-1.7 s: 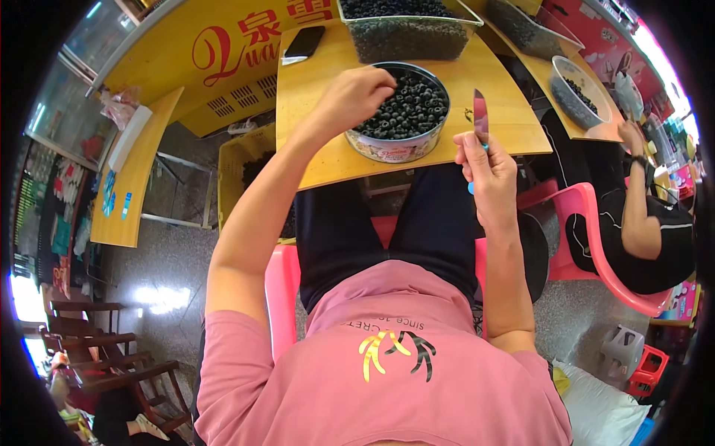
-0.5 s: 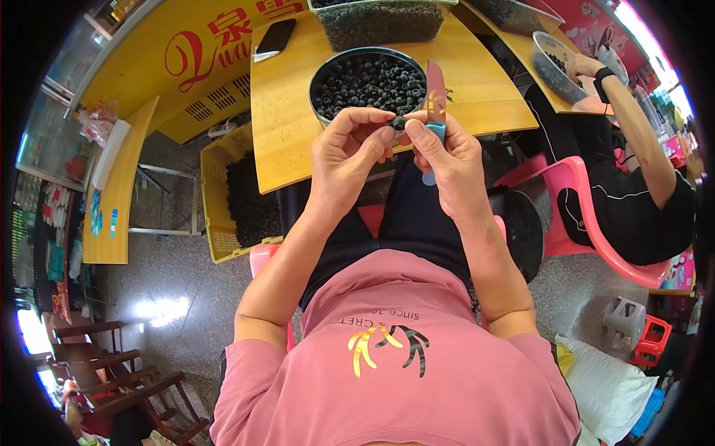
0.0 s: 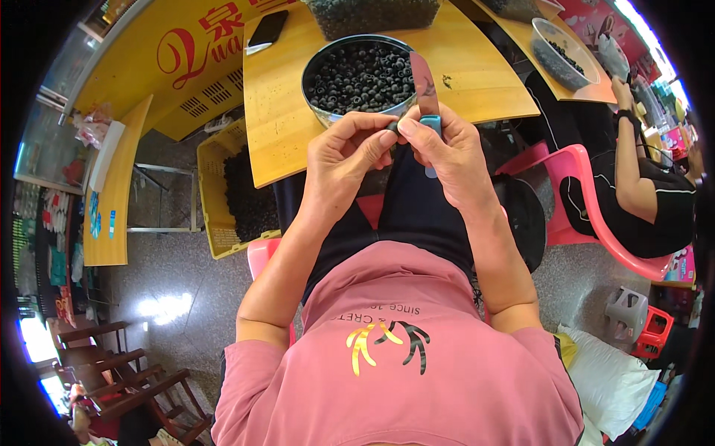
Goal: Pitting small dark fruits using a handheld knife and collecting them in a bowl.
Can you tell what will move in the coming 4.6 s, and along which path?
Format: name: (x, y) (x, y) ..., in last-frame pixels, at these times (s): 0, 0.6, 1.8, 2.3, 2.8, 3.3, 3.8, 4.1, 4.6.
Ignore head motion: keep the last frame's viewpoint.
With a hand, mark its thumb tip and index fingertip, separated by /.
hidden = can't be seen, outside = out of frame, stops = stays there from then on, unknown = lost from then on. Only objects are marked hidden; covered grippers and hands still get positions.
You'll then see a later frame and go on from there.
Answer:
small knife with blue handle: (429, 113) (425, 115) (471, 101) (462, 102) (422, 114) (423, 118) (423, 121) (412, 135) (393, 139)
left hand: (390, 137)/(391, 123) (386, 143)/(384, 129) (258, 99)/(254, 89) (372, 84)/(377, 69) (391, 142)/(396, 114) (386, 141)/(382, 124) (385, 146)/(386, 130) (374, 141)/(375, 129) (376, 140)/(376, 127)
right hand: (408, 121)/(405, 121) (402, 128)/(397, 131) (457, 99)/(445, 98) (446, 104)/(434, 105) (399, 120)/(396, 119) (398, 129)/(399, 127) (400, 130)/(399, 130) (402, 133)/(401, 125) (403, 140)/(398, 124)

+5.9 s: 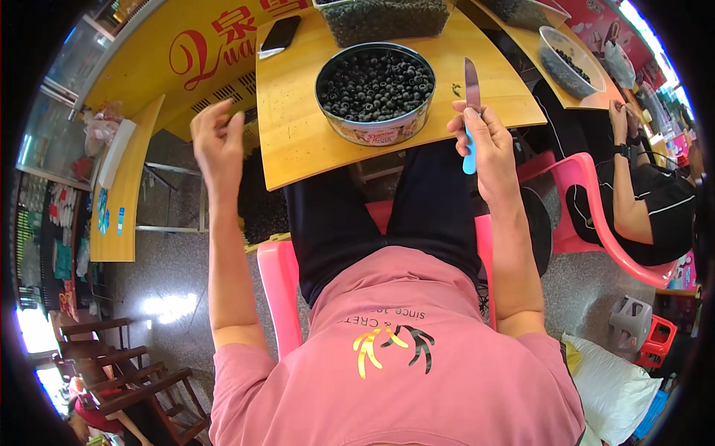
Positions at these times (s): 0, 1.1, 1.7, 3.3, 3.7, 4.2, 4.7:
small knife with blue handle: (473, 113) (442, 120) (437, 127) (414, 140) (419, 136) (429, 136) (428, 136)
small dark round fruit: hidden hidden (403, 132) (395, 141) stops
left hand: (244, 112)/(236, 101) (405, 122)/(404, 68) (408, 143)/(403, 121) (396, 148)/(392, 131) (395, 152)/(391, 135) stops
right hand: (469, 113)/(455, 106) (431, 117)/(420, 117) (422, 129)/(418, 123) (423, 146)/(420, 130) (424, 143)/(421, 129) (413, 142)/(401, 135) (416, 140)/(401, 141)

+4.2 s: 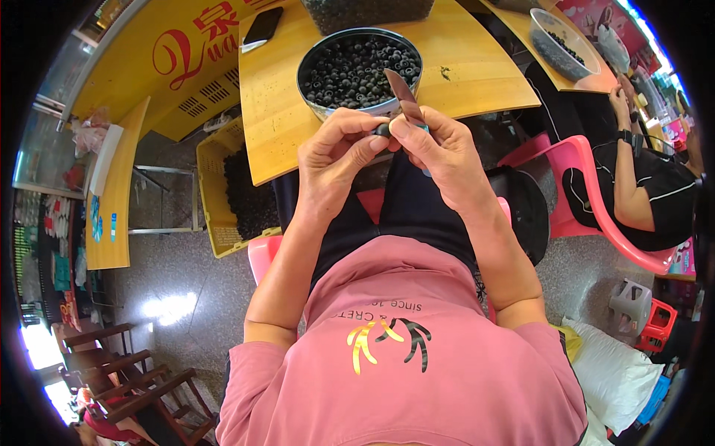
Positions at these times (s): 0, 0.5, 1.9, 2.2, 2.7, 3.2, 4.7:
small knife with blue handle: (416, 120) (415, 121) (408, 119) (412, 108) (461, 95) (454, 97) (418, 126)
small dark round fruit: (382, 130) (383, 131) (375, 132) (290, 128) hidden hidden hidden
left hand: (381, 142)/(381, 124) (380, 140)/(378, 124) (376, 144)/(372, 128) (293, 139)/(286, 127) (316, 57)/(317, 46) (366, 55)/(370, 41) (383, 133)/(379, 115)
right hand: (398, 127)/(386, 120) (401, 125)/(387, 126) (389, 126)/(383, 128) (400, 115)/(388, 122) (449, 91)/(435, 97) (439, 95)/(426, 100) (409, 122)/(406, 118)

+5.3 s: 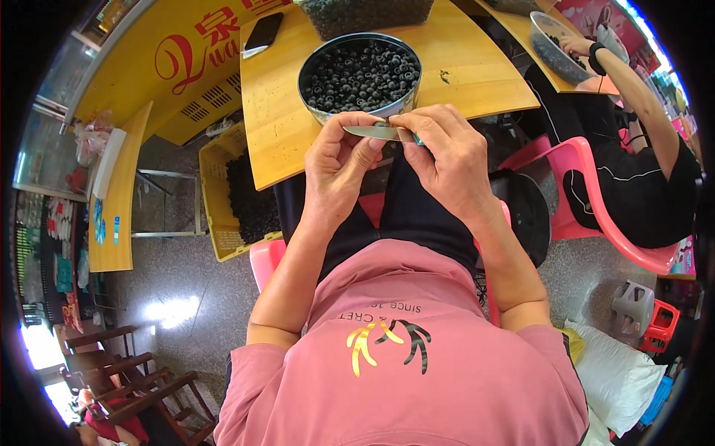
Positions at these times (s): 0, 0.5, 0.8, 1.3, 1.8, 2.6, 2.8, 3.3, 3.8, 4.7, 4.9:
small knife with blue handle: (402, 135) (399, 137) (431, 110) (405, 129) (447, 97) (425, 118) (420, 118) (423, 118) (418, 118) (449, 100) (448, 101)
small dark round fruit: (380, 126) (377, 128) (381, 133) (367, 147) hidden hidden hidden hidden hidden hidden hidden
left hand: (380, 136)/(375, 122) (376, 138)/(374, 125) (379, 143)/(378, 132) (357, 154)/(354, 137) (292, 153)/(289, 141) (442, 256)/(438, 245) (438, 263)/(434, 252) (442, 273)/(438, 263) (436, 282)/(431, 271) (370, 54)/(372, 44) (363, 57)/(368, 52)
right hand: (410, 137)/(403, 119) (407, 135)/(398, 118) (419, 115)/(418, 110) (386, 135)/(378, 137) (446, 98)/(433, 94) (421, 125)/(413, 114) (419, 128)/(411, 117) (413, 127)/(406, 117) (423, 128)/(415, 117) (451, 107)/(450, 98) (447, 107)/(445, 97)

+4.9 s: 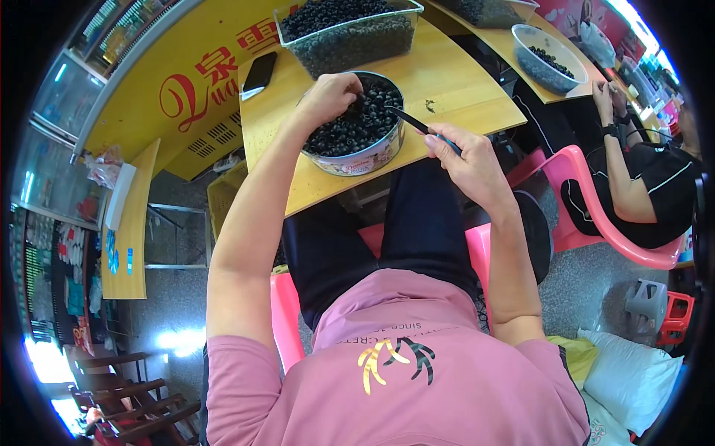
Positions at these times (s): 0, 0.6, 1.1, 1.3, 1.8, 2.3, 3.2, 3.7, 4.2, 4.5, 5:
small knife with blue handle: (430, 133) (425, 133) (423, 135) (421, 134) (422, 134) (409, 139) (403, 150) (396, 151) (383, 175) (388, 169) (382, 174)
small dark round fruit: hidden hidden hidden hidden hidden hidden (380, 170) (372, 170) (365, 168) (369, 174) (365, 168)
left hand: (352, 94)/(356, 89) (357, 106)/(357, 100) (356, 118)/(355, 111) (358, 117)/(359, 107) (346, 119)/(350, 110) (388, 151)/(389, 129) (379, 178)/(381, 166) (371, 177)/(370, 164) (366, 179)/(359, 165) (366, 180)/(362, 169) (361, 177)/(362, 161)
right hand: (429, 139)/(428, 129) (425, 143)/(424, 134) (422, 144)/(420, 137) (421, 143)/(419, 137) (420, 143)/(418, 138) (392, 138)/(389, 137) (392, 156)/(384, 152) (394, 166)/(389, 152) (393, 178)/(386, 162) (399, 171)/(390, 156) (392, 176)/(385, 160)

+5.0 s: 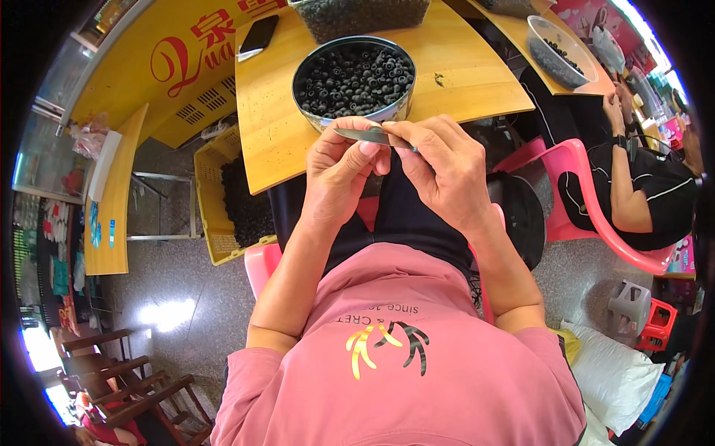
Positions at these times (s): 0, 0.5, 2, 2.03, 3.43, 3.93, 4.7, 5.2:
small knife with blue handle: (393, 139) (421, 123) (457, 96) (457, 96) (421, 111) (401, 128) (392, 129) (409, 119)
small dark round fruit: hidden hidden hidden hidden (388, 126) (371, 125) (369, 129) (371, 131)
left hand: (369, 141)/(371, 125) (364, 143)/(364, 133) (322, 90)/(323, 86) (323, 93)/(323, 88) (387, 137)/(387, 118) (369, 132)/(369, 123) (368, 138)/(368, 127) (369, 144)/(370, 122)
right hand: (404, 143)/(398, 125) (411, 127)/(410, 114) (439, 94)/(430, 96) (439, 95)/(431, 97) (401, 121)/(396, 122) (394, 131)/(397, 121) (398, 127)/(396, 114) (387, 129)/(381, 131)

